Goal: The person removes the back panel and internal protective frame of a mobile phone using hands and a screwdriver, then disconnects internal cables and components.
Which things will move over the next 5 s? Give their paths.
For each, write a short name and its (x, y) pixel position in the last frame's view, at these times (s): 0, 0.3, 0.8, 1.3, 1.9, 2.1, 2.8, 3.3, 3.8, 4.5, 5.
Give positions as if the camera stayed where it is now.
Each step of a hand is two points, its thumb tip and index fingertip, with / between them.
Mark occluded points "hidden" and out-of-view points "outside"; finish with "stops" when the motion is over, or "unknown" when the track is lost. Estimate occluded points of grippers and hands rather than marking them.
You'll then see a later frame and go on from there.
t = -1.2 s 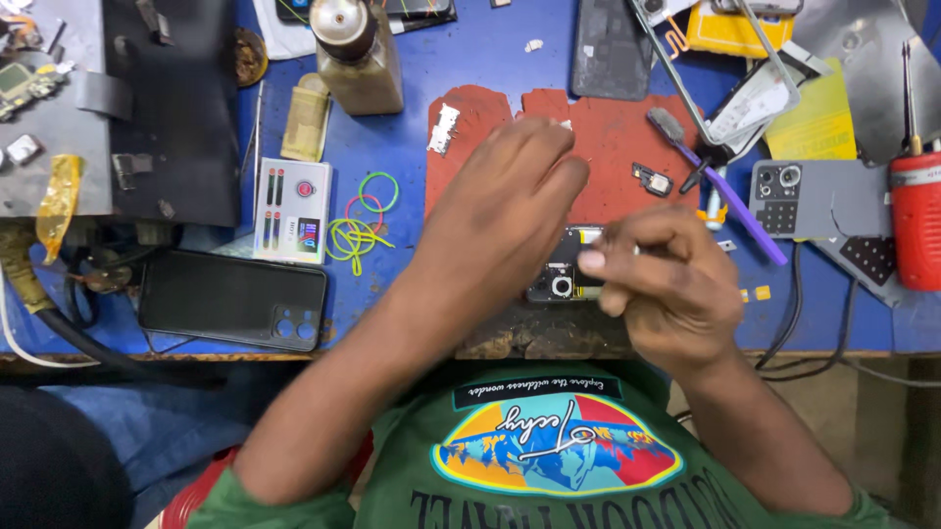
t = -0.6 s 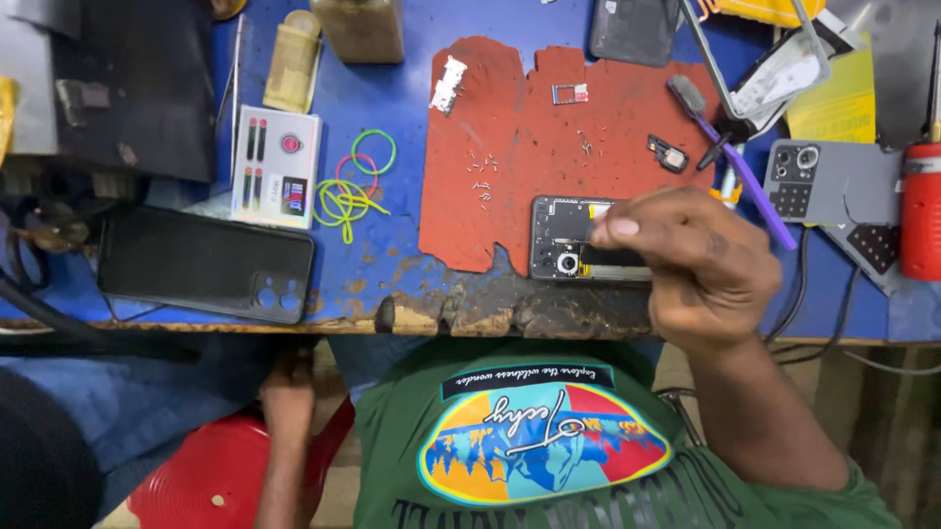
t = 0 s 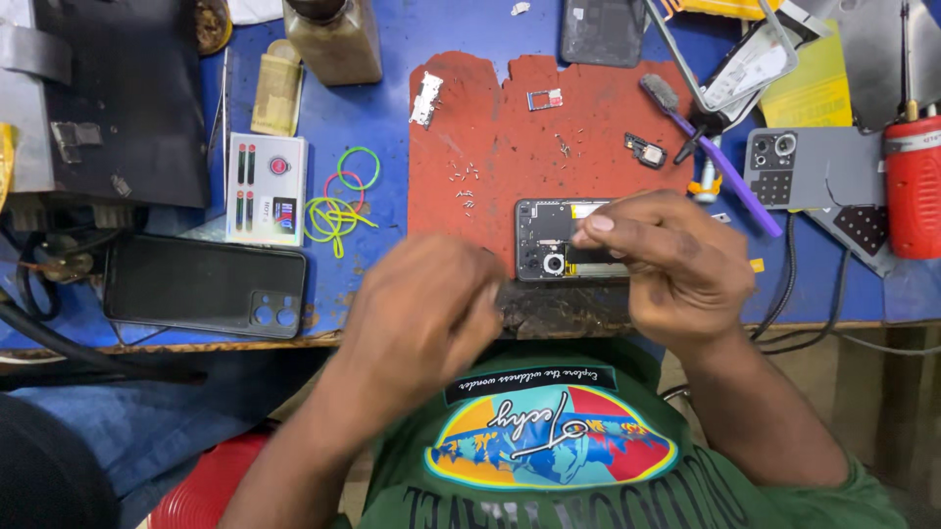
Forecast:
small gold precision screwdriver: (576, 242) (593, 235) (651, 257) (594, 266) (591, 265) (588, 263) (594, 272) (592, 282) (579, 273) hidden hidden
left hand: (488, 295)/(492, 281) (544, 213)/(549, 197) (557, 240)/(562, 224) (530, 257)/(534, 242) (525, 264)/(531, 248) (526, 265)/(533, 247) (527, 272)/(539, 257) (545, 290)/(537, 276) (522, 289)/(504, 282) (515, 287)/(500, 275) (517, 288)/(504, 272)
right hand: (625, 236)/(601, 216) (638, 237)/(616, 215) (653, 244)/(672, 222) (615, 272)/(606, 261) (612, 282)/(594, 268) (610, 277)/(596, 266) (614, 278)/(602, 269) (623, 268)/(630, 261) (595, 266)/(596, 251) (570, 303)/(555, 293) (581, 278)/(565, 270)

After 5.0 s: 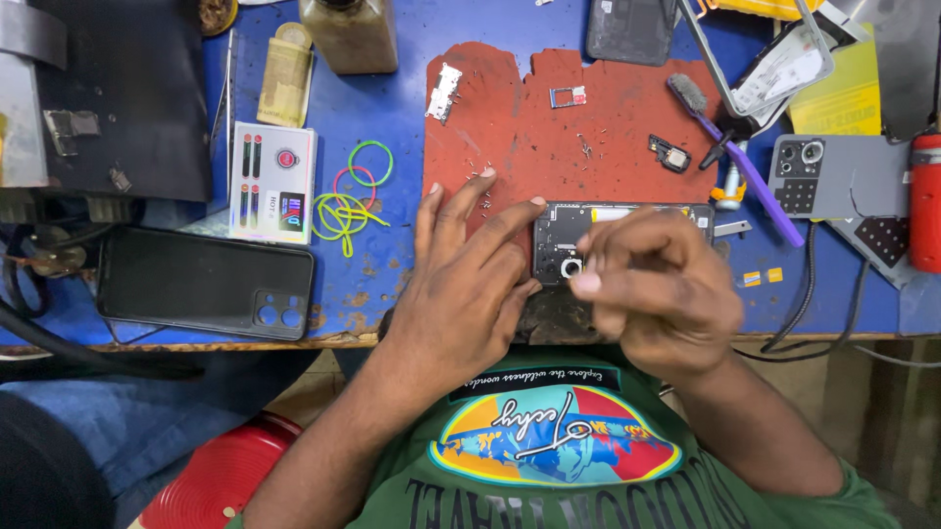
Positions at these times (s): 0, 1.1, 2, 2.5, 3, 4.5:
small gold precision screwdriver: hidden (595, 288) (560, 279) (559, 275) (558, 271) (590, 263)
left hand: (528, 292)/(516, 275) (538, 298)/(516, 281) (531, 291)/(528, 271) (528, 291)/(527, 266) (529, 292)/(529, 264) (534, 296)/(540, 277)
right hand: (598, 285)/(587, 277) (638, 287)/(620, 271) (568, 291)/(560, 282) (582, 282)/(554, 271) (579, 268)/(560, 259) (616, 246)/(617, 230)

